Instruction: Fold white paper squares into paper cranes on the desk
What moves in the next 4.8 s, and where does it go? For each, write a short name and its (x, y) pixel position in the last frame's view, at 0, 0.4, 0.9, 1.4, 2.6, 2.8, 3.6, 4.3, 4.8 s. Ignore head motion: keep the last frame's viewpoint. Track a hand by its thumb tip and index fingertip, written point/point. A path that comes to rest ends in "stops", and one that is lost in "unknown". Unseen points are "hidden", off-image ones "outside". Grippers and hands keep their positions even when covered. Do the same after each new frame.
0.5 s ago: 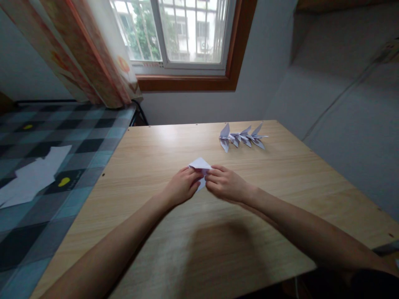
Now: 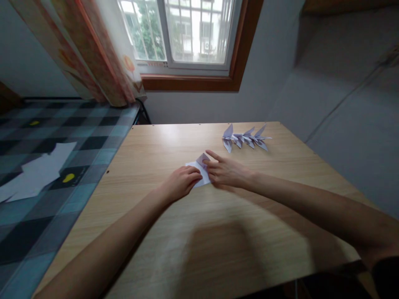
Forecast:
left hand: (199, 180)/(203, 181) (194, 182)/(199, 184) (195, 183)/(201, 183) (197, 188)/(204, 182) (200, 193)/(207, 182) (201, 194)/(208, 183) (197, 186)/(201, 181) stops
right hand: (211, 176)/(209, 175) (212, 170)/(212, 171) (206, 165)/(204, 154) (209, 164)/(210, 149) unknown

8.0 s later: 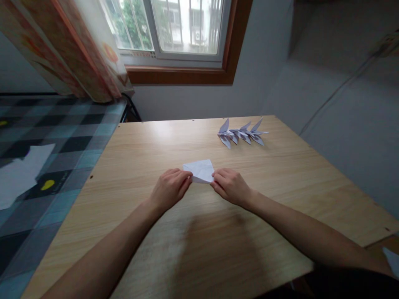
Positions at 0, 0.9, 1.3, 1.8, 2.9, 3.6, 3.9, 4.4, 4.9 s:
partly folded white paper square: (200, 171) (204, 172) (206, 178) (207, 177) (205, 176) (204, 179) stops
left hand: (191, 179)/(192, 179) (200, 190)/(200, 183) (198, 188)/(199, 176) (198, 198)/(199, 175) (200, 197)/(199, 178) (196, 187)/(199, 177) (196, 185)/(197, 170) (192, 184)/(195, 176) (197, 191)/(191, 188)
right hand: (211, 182)/(215, 185) (223, 199)/(213, 197) (210, 217)/(197, 210) (219, 179)/(209, 165) (206, 195)/(199, 196) (218, 176)/(207, 169) (213, 193)/(214, 189) (211, 199)/(215, 190) (214, 187)/(211, 186)

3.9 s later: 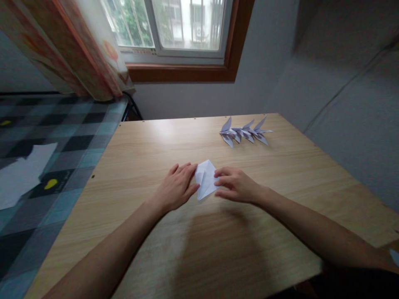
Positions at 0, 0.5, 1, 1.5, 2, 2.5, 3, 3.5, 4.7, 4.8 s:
partly folded white paper square: (206, 179) (204, 182) (203, 179) (204, 178) (205, 174) (199, 173) (201, 173) (203, 174) (194, 175) (199, 176)
left hand: (197, 184)/(198, 169) (194, 184)/(196, 176) (199, 191)/(193, 188) (194, 183)/(191, 186) (195, 182)/(191, 187) (196, 187)/(192, 191) (189, 188)/(193, 182) (193, 185)/(195, 183) (177, 165)/(177, 148) (179, 165)/(176, 149)
right hand: (215, 193)/(216, 189) (214, 200)/(217, 189) (216, 186)/(213, 186) (216, 182)/(216, 183) (203, 201)/(203, 190) (199, 194)/(196, 187) (206, 186)/(205, 188) (214, 193)/(212, 191) (209, 198)/(203, 199) (209, 198)/(203, 199)

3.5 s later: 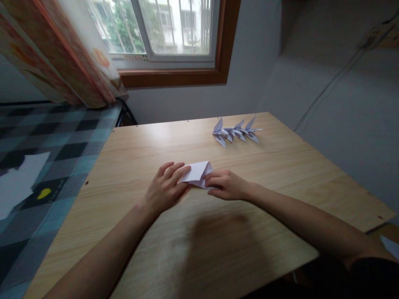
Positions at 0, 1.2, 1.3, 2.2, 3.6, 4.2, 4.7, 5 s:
partly folded white paper square: (197, 174) (188, 175) (193, 176) (200, 173) (201, 169) (202, 170) (199, 179) (199, 177)
left hand: (187, 185)/(189, 184) (171, 166)/(170, 150) (173, 167)/(169, 152) (197, 187)/(201, 180) (198, 192)/(203, 182) (198, 192)/(203, 182) (201, 196)/(195, 170) (199, 190)/(195, 184)
right hand: (208, 192)/(207, 190) (204, 197)/(198, 199) (204, 197)/(198, 199) (205, 194)/(194, 195) (201, 165)/(206, 169) (198, 141)/(197, 150) (199, 167)/(195, 176) (200, 182)/(192, 177)

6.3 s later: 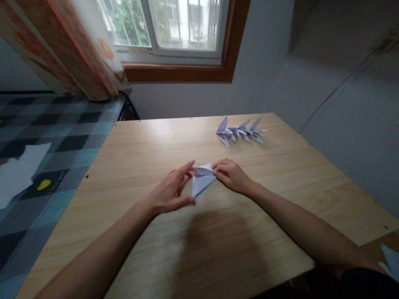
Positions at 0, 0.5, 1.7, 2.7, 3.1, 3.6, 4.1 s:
left hand: (196, 199)/(194, 162) (195, 184)/(198, 180) (195, 183)/(196, 170) (183, 172)/(188, 170) (191, 180)/(194, 177) (197, 181)/(190, 174) (194, 180)/(192, 171)
right hand: (213, 173)/(214, 178) (211, 172)/(216, 176) (211, 176)/(213, 177) (213, 173)/(211, 173) (216, 177)/(207, 178) (205, 177)/(205, 165) (211, 178)/(205, 172)

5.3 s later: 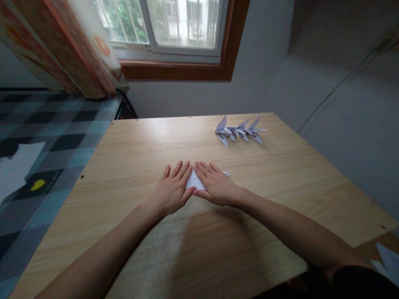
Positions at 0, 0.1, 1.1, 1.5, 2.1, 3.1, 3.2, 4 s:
left hand: (193, 187)/(192, 167) (193, 187)/(191, 167) (196, 190)/(198, 187) (195, 183)/(192, 187) (193, 186)/(199, 181) (194, 188)/(200, 181) (194, 189)/(200, 182) (195, 189)/(198, 184)
right hand: (191, 193)/(193, 168) (193, 195)/(195, 168) (205, 187)/(203, 184) (203, 180)/(207, 184) (205, 185)/(203, 185) (203, 170)/(197, 163) (203, 170)/(198, 169) (214, 181)/(206, 181)

